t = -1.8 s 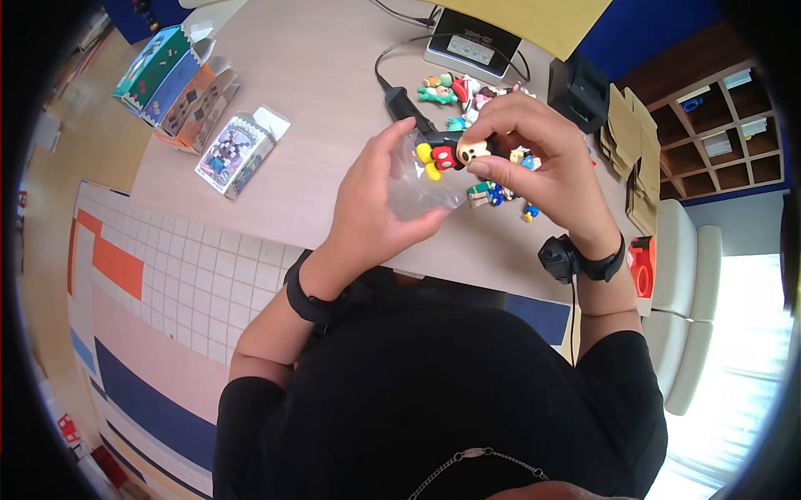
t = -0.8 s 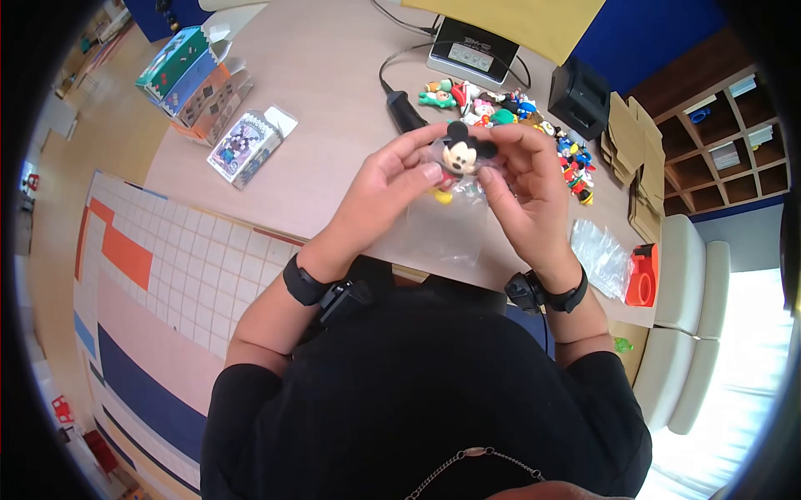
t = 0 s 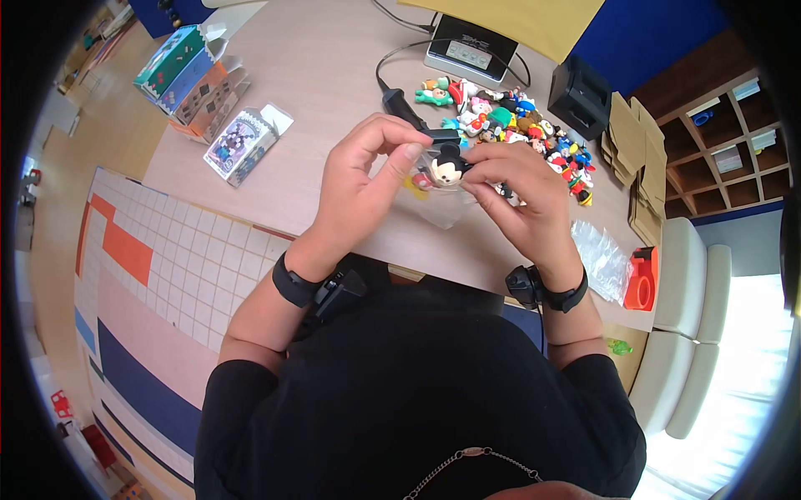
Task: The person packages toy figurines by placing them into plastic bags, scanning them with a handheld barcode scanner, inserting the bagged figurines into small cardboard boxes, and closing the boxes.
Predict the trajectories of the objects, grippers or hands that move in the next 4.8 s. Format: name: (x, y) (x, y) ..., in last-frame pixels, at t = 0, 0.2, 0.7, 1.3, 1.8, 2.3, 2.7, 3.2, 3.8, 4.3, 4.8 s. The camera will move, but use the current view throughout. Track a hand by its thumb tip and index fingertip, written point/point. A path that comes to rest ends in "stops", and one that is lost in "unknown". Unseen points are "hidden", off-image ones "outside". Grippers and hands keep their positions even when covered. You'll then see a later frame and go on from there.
Mickey Mouse figurine: (439, 171) (433, 190) hidden hidden (418, 194) (428, 226) (450, 193) (493, 152) (509, 145) (500, 155) (458, 171)
clear plastic bag: (439, 191) (440, 187) (451, 181) (444, 189) (432, 188) (452, 199) (469, 183) (510, 145) (523, 147) (516, 148) (474, 161)
black handheld barcode scanner: (413, 121) (413, 121) (413, 121) (413, 121) (413, 121) (413, 121) (413, 121) (421, 133) (409, 126) (399, 131) (399, 131)
gray and purple printed box: (243, 145) (243, 145) (243, 145) (243, 145) (243, 145) (243, 145) (243, 145) (243, 145) (243, 145) (254, 137) (379, 174)
left hand: (413, 146)/(423, 143) (423, 156)/(430, 153) (426, 157)/(435, 146) (440, 182)/(439, 178) (402, 156)/(404, 155) (412, 222)/(418, 220) (417, 174)/(444, 169) (396, 127)/(434, 119) (381, 128)/(417, 115) (282, 149)/(259, 103) (379, 211)/(366, 133)
right hand: (474, 196)/(472, 178) (469, 211)/(470, 200) (470, 184)/(479, 161) (457, 194)/(466, 189) (467, 211)/(474, 189) (449, 198)/(438, 171) (470, 170)/(465, 157) (518, 154)/(525, 139) (536, 156)/(534, 142) (532, 157)/(538, 141) (498, 164)/(501, 149)

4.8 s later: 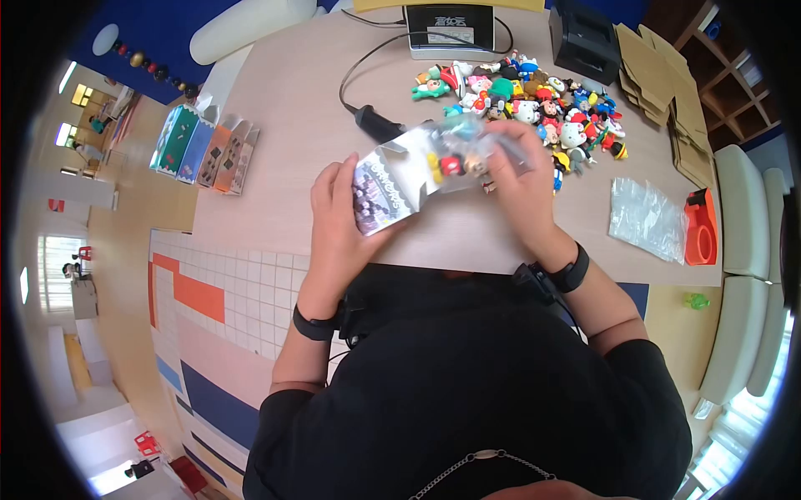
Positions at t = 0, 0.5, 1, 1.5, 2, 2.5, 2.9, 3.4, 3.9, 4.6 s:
Mickey Mouse figurine: (456, 165) (449, 191) hidden hidden hidden hidden hidden hidden hidden hidden
clear plastic bag: (469, 150) (459, 168) (446, 196) hidden hidden hidden hidden hidden hidden hidden
gray and purple printed box: (387, 186) (417, 194) (415, 198) (411, 199) (361, 161) (303, 112) stops
clear plastic bag: hidden hidden hidden hidden hidden hidden (650, 222) (500, 255) (438, 204) (440, 183)
blue figurine: (495, 153) (495, 153) (495, 153) (495, 153) (495, 153) (495, 153) (495, 153) (495, 153) (490, 153) (444, 187)
left hand: (394, 222)/(354, 155) (419, 228)/(390, 158) (419, 234)/(379, 169) (421, 232)/(373, 171) (381, 197)/(317, 150) (313, 125)/(271, 111) (379, 173)/(372, 139) (502, 281)/(510, 181) (437, 219)/(429, 162) (461, 206)/(427, 143)
right hand: (495, 145)/(493, 128) (459, 166)/(466, 152) (454, 221)/(433, 189) (443, 205)/(430, 171) (450, 233)/(449, 162) (623, 209)/(645, 199) (652, 225)/(663, 217) (501, 248)/(499, 229) (490, 167)/(493, 136) (453, 199)/(464, 158)

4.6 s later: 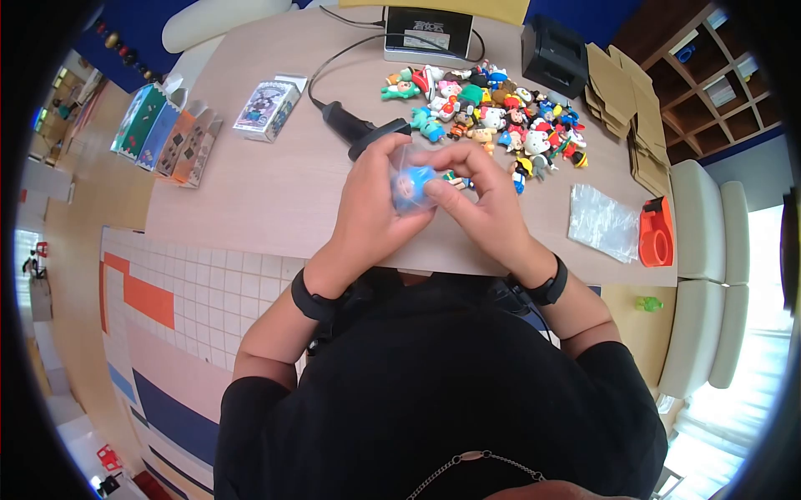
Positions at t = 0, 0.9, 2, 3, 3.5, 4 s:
black handheld barcode scanner: (363, 134) (363, 134) (363, 134) (409, 165) (396, 159) (361, 141)
clear plastic bag: (413, 177) (429, 186) (428, 180) (479, 125) (483, 128) (474, 123)
blue figurine: (414, 184) (420, 201) (409, 197) (457, 148) (474, 143) (471, 139)
left hand: (431, 203)/(402, 138) (415, 166)/(416, 162) (404, 150)/(405, 151) (397, 195)/(413, 148) (389, 188)/(402, 144) (361, 164)/(357, 110)
right hand: (427, 193)/(439, 154) (451, 185)/(452, 162) (448, 197)/(456, 177) (470, 148)/(461, 146) (495, 135)/(484, 119) (493, 136)/(486, 124)

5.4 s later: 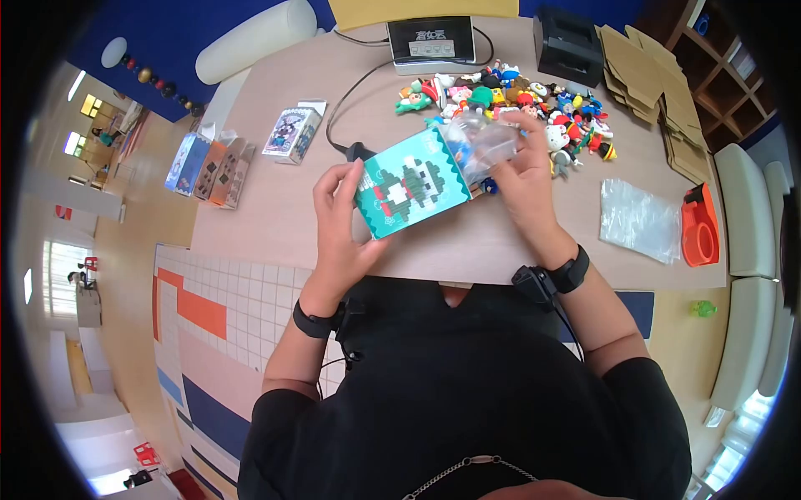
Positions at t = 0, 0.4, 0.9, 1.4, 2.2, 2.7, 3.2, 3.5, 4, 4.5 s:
gray and purple printed box: (293, 134) (293, 134) (293, 134) (293, 134) (293, 134) (293, 134) (293, 134) (298, 136) (420, 163) (425, 169)
teal printed box: (411, 184) (419, 189) (420, 192) (424, 185) (413, 174) (395, 168) (280, 122) (280, 122) (359, 209) (381, 218)
clear plastic bag: (482, 142) (473, 155) (472, 163) (473, 155) hidden hidden hidden hidden hidden hidden
left hand: (391, 223)/(362, 161) (390, 230)/(374, 171) (398, 232)/(374, 179) (412, 224)/(371, 170) (409, 218)/(366, 166) (394, 211)/(345, 164) (293, 140)/(258, 129) (297, 148)/(261, 130) (377, 242)/(318, 220) (382, 236)/(341, 234)
right hand: (486, 154)/(500, 115) (465, 168)/(464, 149) (468, 161)/(462, 149) (475, 160)/(466, 142) (467, 156)/(450, 139) (459, 164)/(454, 121) (459, 165)/(445, 154) (455, 171)/(441, 161) (458, 185)/(441, 142) (454, 207)/(430, 167)

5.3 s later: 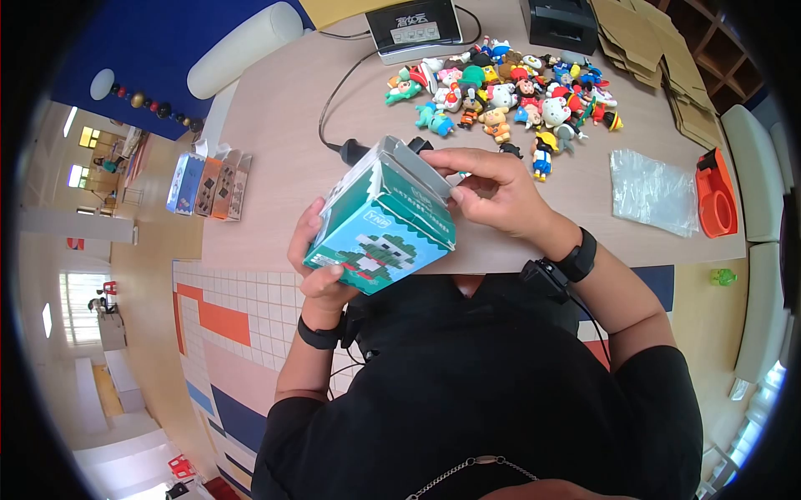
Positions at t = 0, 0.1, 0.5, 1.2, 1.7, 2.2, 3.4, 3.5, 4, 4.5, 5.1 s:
gray and purple printed box: (411, 162) (406, 163) (412, 166) (326, 148) (300, 120) (295, 126) stops
teal printed box: (382, 227) (387, 229) (384, 227) (289, 141) (276, 112) stops
clear plastic bag: hidden hidden hidden hidden hidden (655, 195) (429, 256) (430, 254) (411, 250) (415, 232) (420, 230)
boy figurine with green skateboard: hidden hidden (492, 161) (492, 161) (492, 161) (492, 161) (492, 161) (492, 161) (484, 173) (461, 193) (437, 209)
left hand: (383, 244)/(339, 259) (386, 242)/(342, 259) (397, 250)/(341, 250) (321, 176)/(264, 160) (293, 131)/(253, 122) (358, 235)/(341, 210) (442, 262)/(403, 198) (435, 265)/(409, 210) (441, 266)/(389, 207) (445, 252)/(391, 192) (460, 244)/(394, 188)
right hand: (456, 196)/(421, 156) (454, 198)/(420, 156) (453, 222)/(415, 168) (448, 189)/(432, 136) (451, 178)/(434, 155) (616, 164)/(631, 162) (433, 252)/(442, 251) (440, 234)/(449, 229) (485, 180)/(498, 155) (472, 217)/(482, 182) (429, 252)/(430, 215)

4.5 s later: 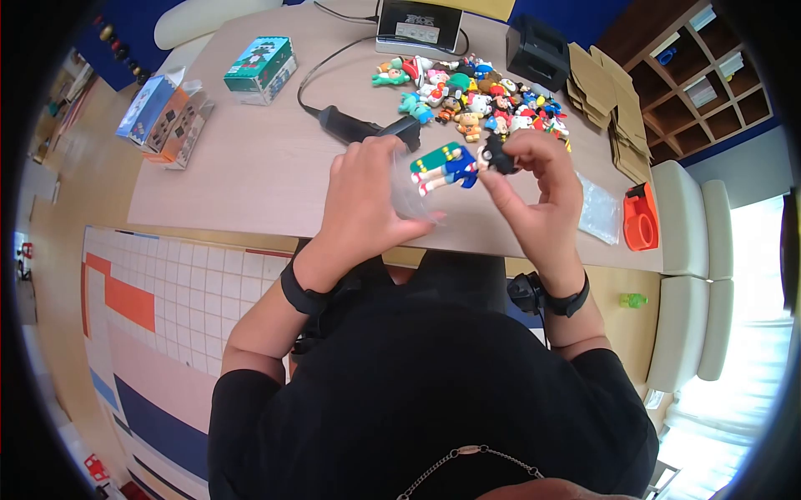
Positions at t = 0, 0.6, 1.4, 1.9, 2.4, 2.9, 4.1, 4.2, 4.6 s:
clear plastic bag: (412, 190) (426, 184) (426, 173) (436, 190) (431, 179) (459, 142) (491, 112) (487, 114) (480, 115)
boy figurine with green skateboard: (459, 164) (441, 170) (411, 192) (431, 196) (419, 196) (437, 168) (490, 133) (487, 135) (480, 136)
left hand: (431, 215)/(403, 147) (454, 205)/(419, 140) (432, 149)/(418, 116) (441, 164)/(436, 162) (407, 137)/(407, 137) (421, 133)/(425, 113) (351, 152)/(366, 102) (301, 123)/(251, 70) (183, 149)/(124, 157)
right hand: (485, 176)/(506, 147) (446, 197)/(469, 159) (466, 182)/(468, 174) (447, 177)/(454, 167) (469, 189)/(481, 186) (447, 165)/(439, 141) (522, 120)/(515, 103) (513, 121)/(503, 106) (507, 121)/(499, 108)

